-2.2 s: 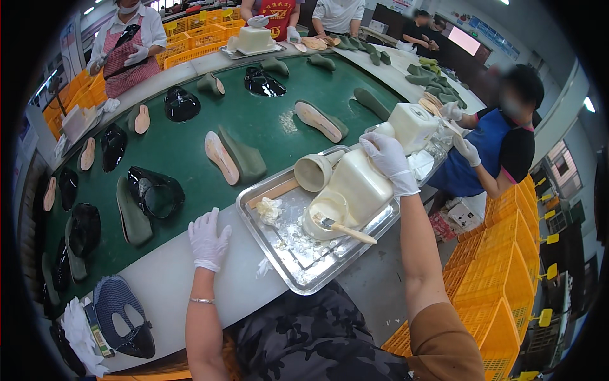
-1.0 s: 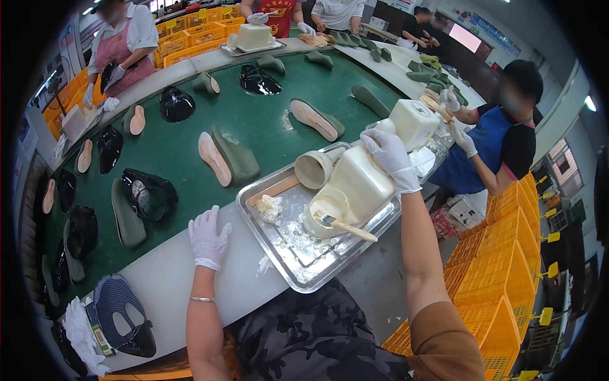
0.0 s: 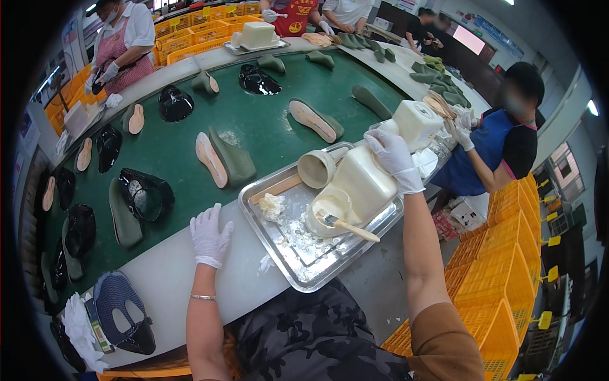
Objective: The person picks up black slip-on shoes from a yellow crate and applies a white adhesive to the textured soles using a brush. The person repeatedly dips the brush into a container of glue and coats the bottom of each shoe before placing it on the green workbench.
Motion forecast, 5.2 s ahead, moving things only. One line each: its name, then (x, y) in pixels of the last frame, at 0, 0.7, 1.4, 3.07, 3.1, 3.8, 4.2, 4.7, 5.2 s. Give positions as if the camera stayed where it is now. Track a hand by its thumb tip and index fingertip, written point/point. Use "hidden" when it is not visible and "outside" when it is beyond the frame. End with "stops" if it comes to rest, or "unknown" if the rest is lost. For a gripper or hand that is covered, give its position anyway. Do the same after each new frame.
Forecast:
glossy black shoe upper with buckle and blue mesh lining: (124, 312) (124, 312) (124, 312) (221, 145) (219, 146) (211, 156) stops
right hand: (368, 138)/(370, 136) (310, 133)/(305, 133) (151, 340)/(157, 345) (241, 153)/(246, 147) (240, 155)/(244, 148) (196, 215)/(201, 211) (190, 236)/(189, 230) (324, 268)/(275, 276) outside

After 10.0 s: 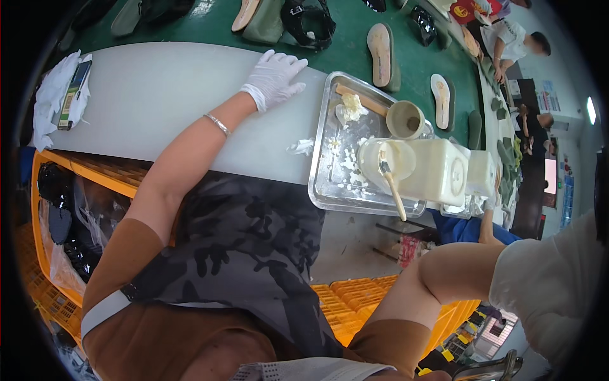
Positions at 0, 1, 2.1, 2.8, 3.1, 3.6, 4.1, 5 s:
left hand: (300, 83)/(302, 59) (299, 79)/(302, 55) outside (381, 333)/(446, 243) (330, 234)/(373, 151) (309, 116)/(329, 59) (255, 73)/(272, 20) (184, 38)/outside

